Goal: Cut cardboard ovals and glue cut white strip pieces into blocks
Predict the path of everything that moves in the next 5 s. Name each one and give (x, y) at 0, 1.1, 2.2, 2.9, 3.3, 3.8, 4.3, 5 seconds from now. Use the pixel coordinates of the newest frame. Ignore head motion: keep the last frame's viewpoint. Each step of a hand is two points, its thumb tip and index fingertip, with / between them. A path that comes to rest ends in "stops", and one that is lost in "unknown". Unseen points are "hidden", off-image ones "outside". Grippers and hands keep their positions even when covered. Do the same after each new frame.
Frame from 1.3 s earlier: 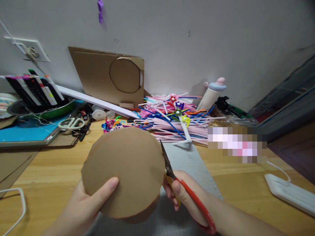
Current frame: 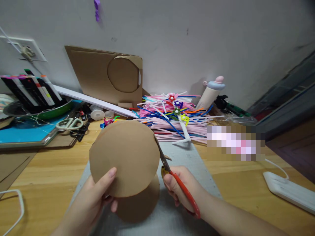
scissors with red and yellow handles: (171, 174) (169, 171) (175, 183) (175, 179) (175, 182) (173, 176) stops
brown cardboard oval: (125, 159) (116, 161) (124, 173) (119, 172) (119, 171) (119, 170) (124, 173) (123, 179)
left hand: (119, 167)/(121, 171) (116, 169)/(108, 172) (124, 180)/(112, 175) (117, 179)/(105, 175) unknown
right hand: (163, 174)/(170, 188) (158, 176)/(164, 180) (176, 185)/(159, 188) (172, 186)/(176, 192) (174, 191)/(164, 186) (176, 178)/(165, 190) unknown

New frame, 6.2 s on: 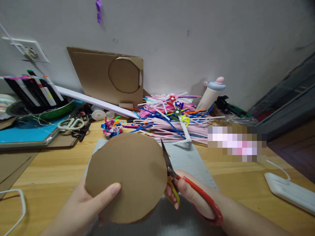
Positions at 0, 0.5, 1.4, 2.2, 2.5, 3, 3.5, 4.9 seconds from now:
scissors with red and yellow handles: (177, 180) (177, 179) (170, 174) (174, 179) (174, 179) (174, 176) (171, 173) (167, 179)
brown cardboard oval: (127, 178) (124, 179) (126, 163) (125, 173) (124, 173) (125, 168) (125, 166) (119, 168)
left hand: (125, 181)/(115, 172) (121, 181)/(113, 175) (116, 164)/(116, 155) (118, 173)/(114, 162) (116, 172)/(113, 164) (110, 168)/(114, 161) (118, 169)/(115, 158) (105, 159)/(108, 152)
right hand: (180, 180)/(172, 197) (176, 183)/(178, 195) (165, 171)/(165, 187) (173, 174)/(168, 192) (170, 176)/(171, 194) (170, 173)/(174, 191) (165, 171)/(171, 187) (162, 181)/(166, 189)

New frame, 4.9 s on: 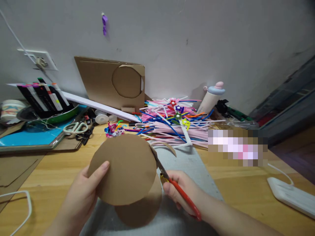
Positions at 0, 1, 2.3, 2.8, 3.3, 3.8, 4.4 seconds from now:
scissors with red and yellow handles: (169, 181) (176, 186) (172, 182) (175, 183) (175, 184) (174, 180) (171, 180)
brown cardboard oval: (123, 170) (127, 183) (122, 168) (127, 174) (126, 175) (127, 172) (125, 170)
thin curved cardboard offcut: (166, 146) (162, 151) (167, 143) (167, 141) (166, 141) (167, 141) (167, 139)
left hand: (109, 161)/(112, 154) (116, 170)/(118, 165) (117, 171)/(108, 155) (123, 179)/(116, 159) (119, 176)/(114, 159) (118, 172)/(117, 166) (119, 170)/(112, 156)
right hand: (163, 183)/(167, 191) (174, 188)/(173, 204) (171, 183)/(158, 198) (174, 179)/(161, 198) (173, 182)/(173, 206) (171, 179)/(175, 201) (170, 176)/(163, 196)

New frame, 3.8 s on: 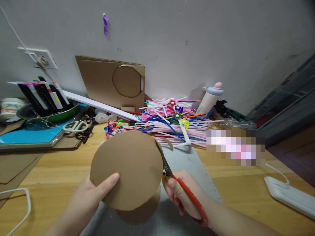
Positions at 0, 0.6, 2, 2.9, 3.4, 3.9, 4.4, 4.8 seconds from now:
brown cardboard oval: (127, 170) (124, 169) (127, 173) (126, 176) (128, 181) (129, 185) (131, 183) (128, 185)
thin curved cardboard offcut: (165, 140) (166, 138) (165, 138) (167, 143) (167, 138) (160, 133) stops
left hand: (117, 170)/(116, 164) (118, 168)/(111, 154) (121, 173)/(116, 158) (119, 172)/(112, 157) (120, 177)/(117, 165) (124, 180)/(120, 172) (127, 179)/(125, 169) (122, 179)/(118, 173)
right hand: (169, 177)/(173, 199) (169, 174)/(161, 194) (174, 173)/(160, 198) (170, 179)/(175, 208) (176, 182)/(171, 195) (172, 189)/(166, 194) (174, 189)/(168, 197) (174, 185)/(180, 200)

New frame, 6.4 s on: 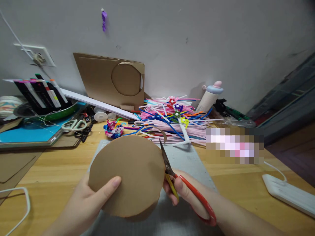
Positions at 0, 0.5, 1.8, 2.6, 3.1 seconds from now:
scissors with red and yellow handles: (175, 179) (174, 180) (181, 160) (189, 142) (185, 145)
brown cardboard oval: (127, 176) (126, 177) (116, 163) (137, 197) (137, 197)
thin curved cardboard offcut: (161, 133) (160, 135) (162, 177) (162, 177) (177, 163)
left hand: (120, 173)/(117, 163) (121, 172)/(116, 162) (109, 161)/(109, 158) (122, 164)/(117, 162) (147, 146)/(143, 150)
right hand: (179, 178)/(169, 195) (172, 175)/(174, 199) (177, 145)/(183, 168) (180, 141)/(184, 152) (176, 144)/(179, 154)

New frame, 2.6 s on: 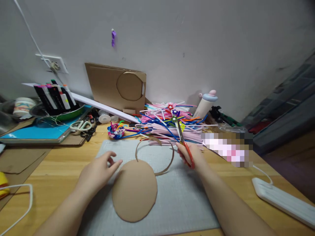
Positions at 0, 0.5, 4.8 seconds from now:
scissors with red and yellow handles: (184, 144) (181, 148) (178, 153)
left hand: (123, 161)/(119, 160) (146, 146)/(142, 150) unknown
right hand: (176, 143)/(179, 153) (172, 145)/(174, 155) (160, 165)/(159, 154)

